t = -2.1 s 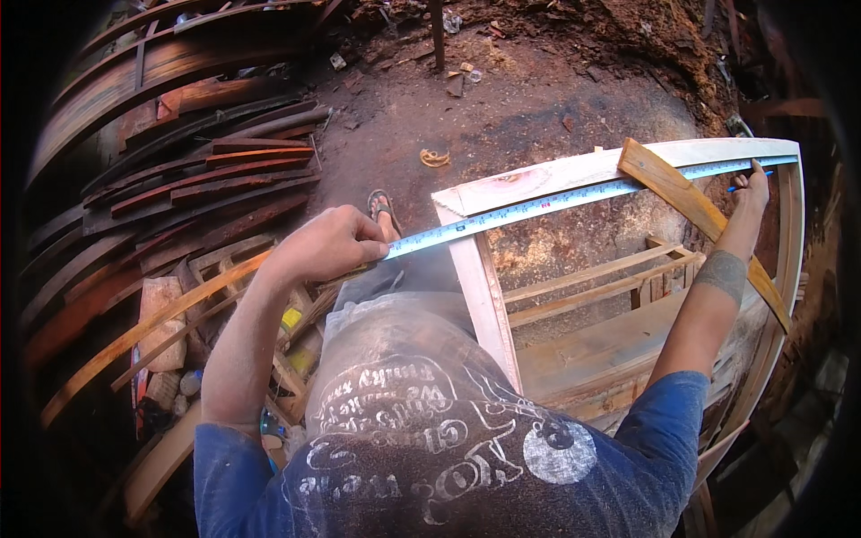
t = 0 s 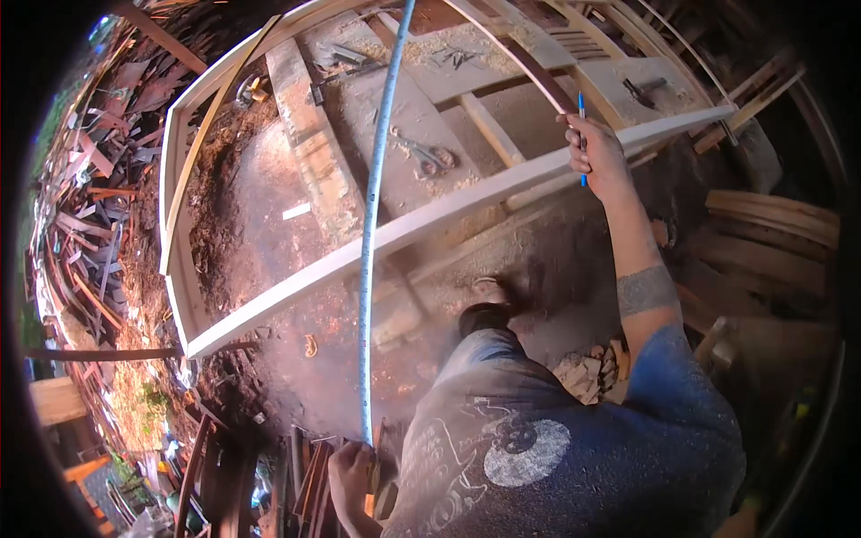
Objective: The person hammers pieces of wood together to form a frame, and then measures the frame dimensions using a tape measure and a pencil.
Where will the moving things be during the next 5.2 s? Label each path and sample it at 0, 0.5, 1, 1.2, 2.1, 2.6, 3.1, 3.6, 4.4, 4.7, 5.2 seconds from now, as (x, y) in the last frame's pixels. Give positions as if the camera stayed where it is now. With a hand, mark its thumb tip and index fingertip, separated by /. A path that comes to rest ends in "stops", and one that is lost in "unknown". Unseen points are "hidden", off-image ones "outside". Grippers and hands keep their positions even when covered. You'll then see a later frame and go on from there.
yellow and black tape measure with blue blade: (369, 464) (526, 360) (605, 328) (626, 295) (629, 182) (625, 183) (620, 181) stops
blue-capped ballpoint pen: (583, 139) (596, 74) (581, 102) (569, 58) (467, 10) (500, 16) (552, 31) (581, 98) stops
left hand: (364, 448)/(367, 451) (525, 354)/(524, 358) (604, 324)/(599, 329) (628, 294)/(622, 300) (631, 185)/(629, 198) (626, 179)/(623, 192) (624, 182)/(619, 191) stops
right hand: (572, 118)/(562, 121) (574, 65)/(577, 77) (558, 95)/(569, 110) (551, 46)/(552, 62) (460, 15)/(467, 19) outside/(465, 7) (550, 36)/(537, 45) (586, 118)/(580, 113) (580, 124)/(583, 110) stops

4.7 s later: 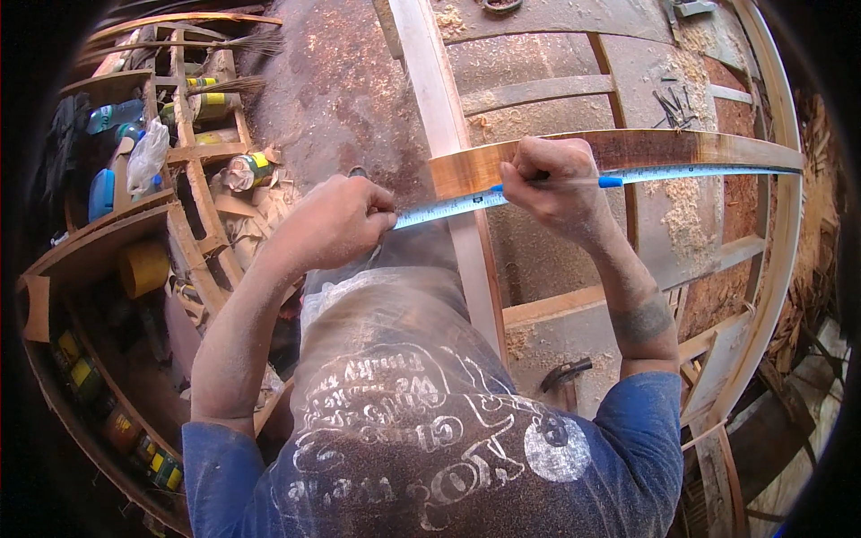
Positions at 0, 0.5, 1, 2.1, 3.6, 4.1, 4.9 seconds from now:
yellow and black tape measure with blue blade: (396, 221) (396, 221) (396, 221) (396, 220) (396, 220) (390, 223) (373, 213)
blue-capped ballpoint pen: (560, 184) (558, 185) (558, 187) (557, 197) (557, 192) (562, 171) (539, 184)
right hand: (506, 167)/(534, 185) (505, 168)/(531, 187) (505, 168)/(531, 187) (504, 174)/(531, 192) (503, 168)/(529, 190) (505, 152)/(523, 166) (480, 167)/(514, 185)

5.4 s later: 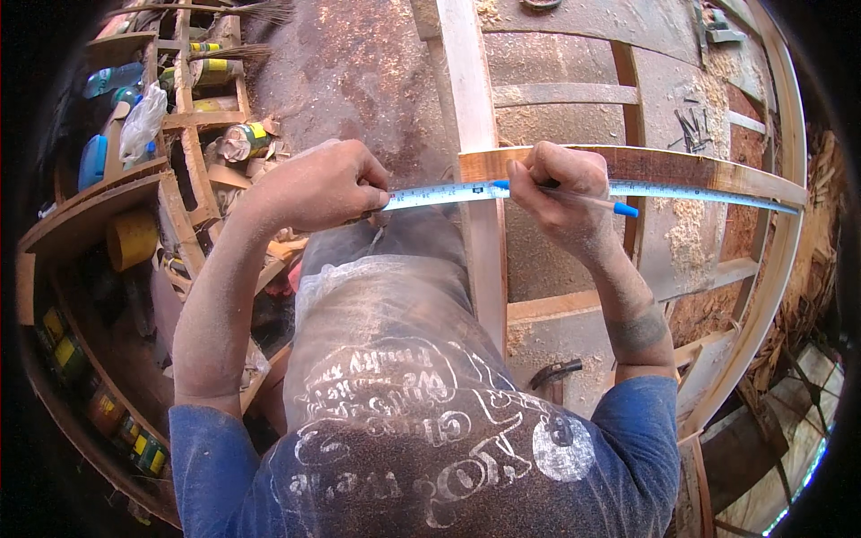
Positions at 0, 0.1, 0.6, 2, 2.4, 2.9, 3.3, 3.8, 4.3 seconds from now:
yellow and black tape measure with blue blade: (389, 202) (389, 201) (388, 202) (387, 201) (388, 201) (386, 203) (373, 186) (307, 190) (360, 327)
blue-capped ballpoint pen: (566, 196) (567, 196) (564, 198) (561, 200) (563, 199) (573, 180) (587, 316) (407, 387) (372, 376)
left hand: (375, 201)/(376, 202) (375, 200)/(375, 201) (375, 199)/(375, 202) (374, 204)/(377, 203) (375, 203)/(376, 203) (377, 203)/(377, 202) (366, 183)/(360, 180) (365, 196)/(350, 193) (387, 335)/(379, 328)
right hand: (509, 167)/(540, 191) (510, 167)/(539, 192) (509, 165)/(536, 192) (509, 166)/(535, 193) (510, 163)/(535, 193) (519, 149)/(538, 174) (564, 276)/(556, 278) (410, 368)/(402, 358) (376, 369)/(375, 366)

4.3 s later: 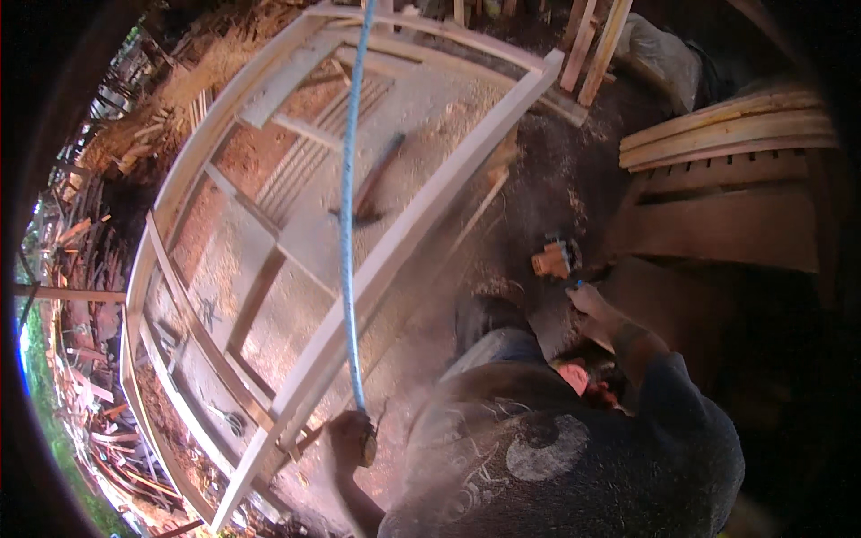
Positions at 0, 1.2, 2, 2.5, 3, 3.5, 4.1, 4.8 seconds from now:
yellow and black tape measure with blue blade: (363, 441) (546, 83) (576, 88) (607, 115) (612, 105) (569, 66) (561, 62) (563, 84)
blue-capped ballpoint pen: (577, 285) (645, 48) (477, 58) (425, 38) (383, 27) (349, 20) (351, 16) outside
left hand: (359, 421)/(366, 425) (546, 83)/(545, 89) (582, 87)/(581, 95) (613, 117)/(608, 121) (615, 102)/(614, 110) (575, 77)/(577, 85) (569, 76)/(573, 84) (566, 82)/(565, 90)
right hand: (563, 291)/(566, 290) (617, 39)/(618, 50) (474, 68)/(475, 79) (449, 12)/(453, 29) (381, 0)/(383, 9) (341, 31)/(347, 33) (341, 25)/(345, 29) (380, 5)/(375, 16)

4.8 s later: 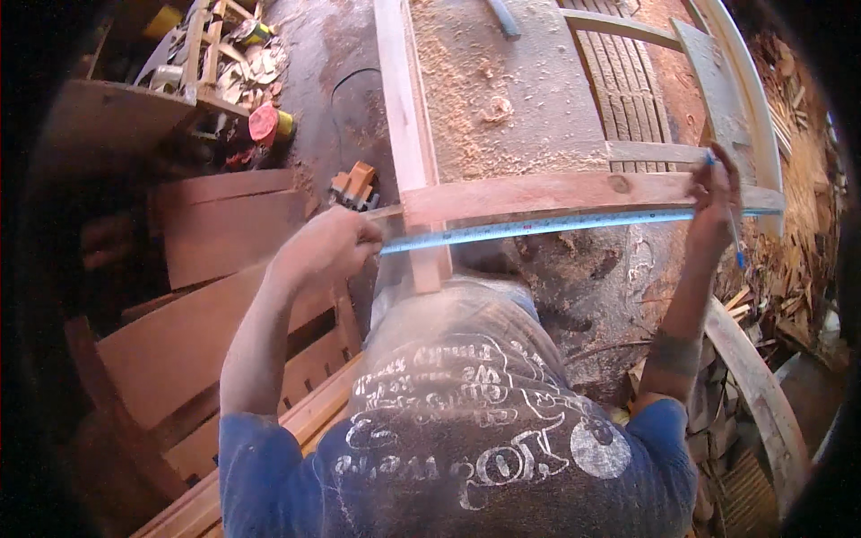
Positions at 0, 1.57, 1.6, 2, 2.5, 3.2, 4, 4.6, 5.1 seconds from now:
yellow and black tape measure with blue blade: (379, 249) (385, 247) (385, 247) (385, 247) (384, 247) (386, 248) (274, 267) (174, 265) (220, 81)
blue-capped ballpoint pen: (727, 211) (520, 221) (520, 220) (521, 218) (516, 223) (517, 225) (702, 299) hidden hidden
left hand: (372, 249)/(372, 243) (370, 244)/(375, 243) (370, 245)/(374, 244) (370, 243)/(376, 244) (367, 244)/(375, 245) (367, 244)/(374, 245) (268, 269)/(272, 262) (197, 265)/(204, 260) (222, 39)/(247, 43)
right hand: (720, 169)/(708, 153) (472, 211)/(486, 212) (472, 211)/(486, 212) (479, 208)/(501, 218) (474, 209)/(495, 221) (474, 209)/(498, 223) (742, 282)/(718, 273) (768, 108)/(752, 95) (231, 36)/(252, 33)

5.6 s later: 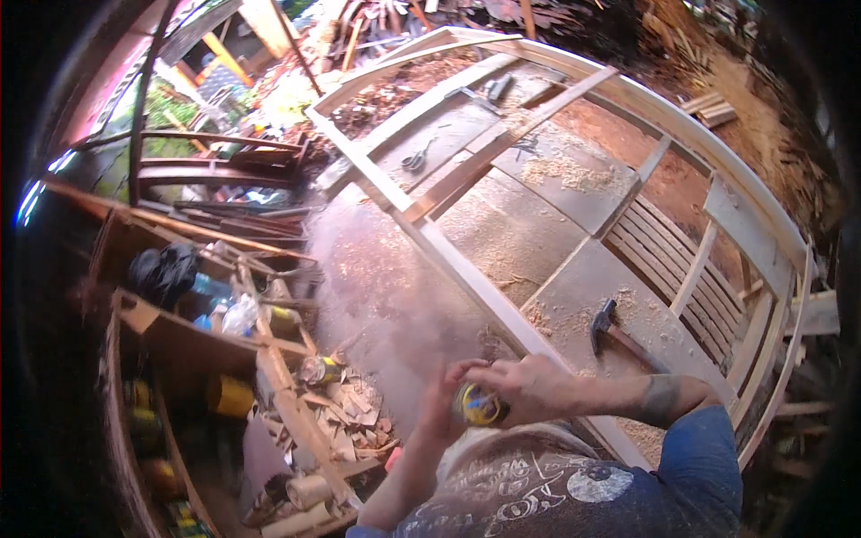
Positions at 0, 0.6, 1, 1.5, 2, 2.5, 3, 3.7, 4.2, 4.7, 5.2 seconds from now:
yellow and black tape measure with blue blade: (480, 405) (586, 170) (579, 176) (569, 166) stops
claw hammer with wooden handle: (624, 339) (624, 339) (624, 339) (624, 339) (624, 339) (632, 354) (622, 343) (622, 323) (611, 308) (606, 303) (556, 297)
small dark metal nail: hidden hidden hidden (532, 142) (466, 118) (407, 137) (408, 238) (420, 243) (401, 218) (406, 207) (410, 210)
left hand: (443, 359)/(479, 362) (417, 172)/(423, 182) (512, 149)/(514, 148) (528, 150)/(527, 152) (470, 123)/(481, 119) (406, 142)/(412, 144) (409, 227)/(412, 234) (418, 242)/(419, 240) (402, 215)/(409, 218) (405, 203)/(410, 205) (416, 206)/(417, 207)
right hand: (497, 422)/(475, 373) (575, 183)/(603, 183) (598, 187)/(620, 196) (614, 265)/(624, 270) (636, 347)/(644, 354) (641, 367)/(647, 350) (627, 361)/(633, 349) (617, 332)/(615, 321) (607, 310)/(601, 305) (600, 301)/(593, 300) (553, 276)/(546, 292)

